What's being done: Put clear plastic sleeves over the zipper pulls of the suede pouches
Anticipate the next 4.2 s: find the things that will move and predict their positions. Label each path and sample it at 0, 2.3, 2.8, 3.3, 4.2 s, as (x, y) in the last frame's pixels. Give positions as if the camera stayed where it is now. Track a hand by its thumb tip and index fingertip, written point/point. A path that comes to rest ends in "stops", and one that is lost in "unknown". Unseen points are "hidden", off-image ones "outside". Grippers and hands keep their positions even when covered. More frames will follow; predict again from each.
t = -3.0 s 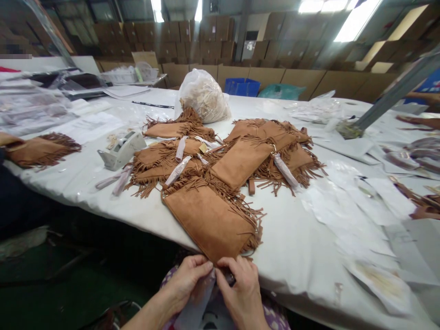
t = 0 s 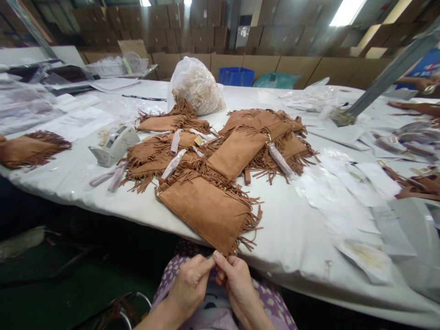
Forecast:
right hand: (216, 251)/(219, 268) outside outside (389, 315)/(380, 315) (221, 254)/(228, 273)

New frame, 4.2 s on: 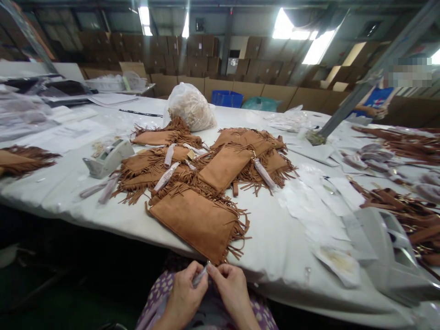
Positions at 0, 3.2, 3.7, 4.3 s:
brown fringed suede pouch: (196, 222) hidden (169, 148) (169, 148)
brown fringed suede pouch: (225, 167) (225, 167) (231, 165) (215, 185)
clear plastic strap sleeve: (199, 276) hidden (142, 189) (142, 189)
clear plastic strap sleeve: (265, 175) (265, 175) (265, 175) (270, 186)
right hand: (209, 262)/(215, 282) (267, 240)/(263, 234) (274, 220)/(271, 214) (288, 217)/(286, 211)

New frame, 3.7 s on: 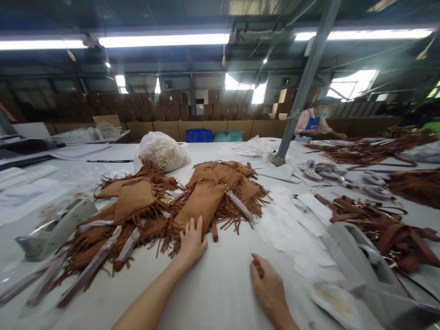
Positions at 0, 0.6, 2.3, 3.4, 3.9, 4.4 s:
brown fringed suede pouch: (201, 205) (185, 233) (188, 271) (182, 280) stops
clear plastic strap sleeve: (241, 207) (243, 219) outside outside outside outside
left hand: (200, 227)/(198, 218) (155, 245)/(160, 238) outside outside outside outside
right hand: (254, 261)/(251, 253) (266, 254)/(264, 245) unknown

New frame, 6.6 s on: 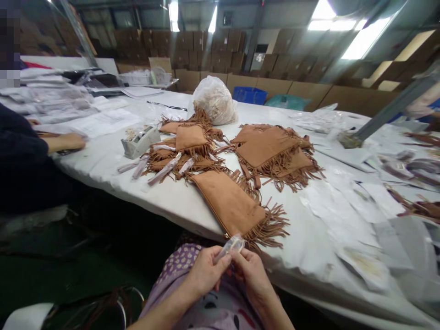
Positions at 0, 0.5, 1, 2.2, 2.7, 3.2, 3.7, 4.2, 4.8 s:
clear plastic strap sleeve: (229, 249) (235, 249) (226, 261) hidden (238, 242) (237, 248) (237, 247) (235, 246) (238, 243)
left hand: (231, 252)/(232, 264) (227, 261)/(237, 250) (219, 270)/(224, 251) unknown
right hand: (229, 248)/(231, 259) (237, 245)/(236, 261) (236, 240)/(232, 255) unknown

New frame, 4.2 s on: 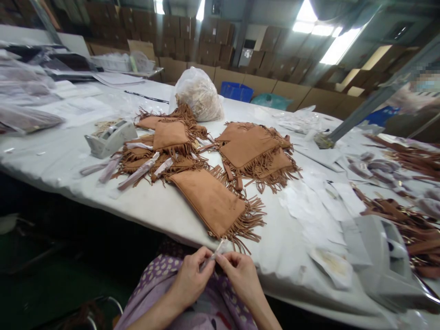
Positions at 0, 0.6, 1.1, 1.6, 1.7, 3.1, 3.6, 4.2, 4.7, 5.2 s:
clear plastic strap sleeve: (212, 256) (215, 252) (217, 258) (219, 255) (219, 253) (214, 279) hidden hidden (227, 260) (228, 259)
left hand: (215, 258)/(217, 265) (210, 262)/(215, 247) (218, 251)/(216, 264) (214, 260)/(217, 268) (214, 260)/(217, 269) (213, 242)/(210, 249) (200, 232)/(209, 238) (227, 253)/(238, 246) (232, 228)/(234, 231) (227, 237)/(234, 235)
right hand: (218, 253)/(220, 268) (216, 251)/(216, 261) (220, 254)/(220, 263) (221, 266)/(228, 247) (218, 264)/(229, 244) (227, 249)/(230, 229) (216, 264)/(224, 240) (238, 251)/(234, 252) (329, 267)/(328, 264) (335, 225)/(337, 232)

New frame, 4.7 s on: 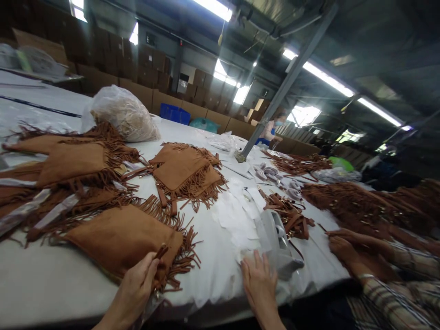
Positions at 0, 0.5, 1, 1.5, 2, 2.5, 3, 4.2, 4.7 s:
clear plastic strap sleeve: (151, 308) (153, 306) (155, 305) (157, 303) (146, 310) (133, 322) (135, 319) (140, 317) (142, 313)
small translucent white wrapping sheet: hidden hidden hidden (235, 232) (178, 258) (164, 255) (173, 251) (179, 252) (177, 252)
left hand: (158, 261)/(163, 263) (153, 275)/(164, 267) (153, 274)/(160, 264) (156, 272)/(165, 264) (159, 264)/(167, 266) (155, 256)/(157, 262) (154, 255)/(159, 263) (158, 259)/(157, 270) (162, 262)/(164, 271)
right hand: (246, 260)/(246, 257) (247, 220)/(250, 226) (246, 221)/(249, 221) (240, 225)/(241, 223) (174, 265)/(176, 270) (157, 284)/(158, 282) (166, 261)/(164, 269) (181, 246)/(182, 253) (182, 243)/(180, 252)

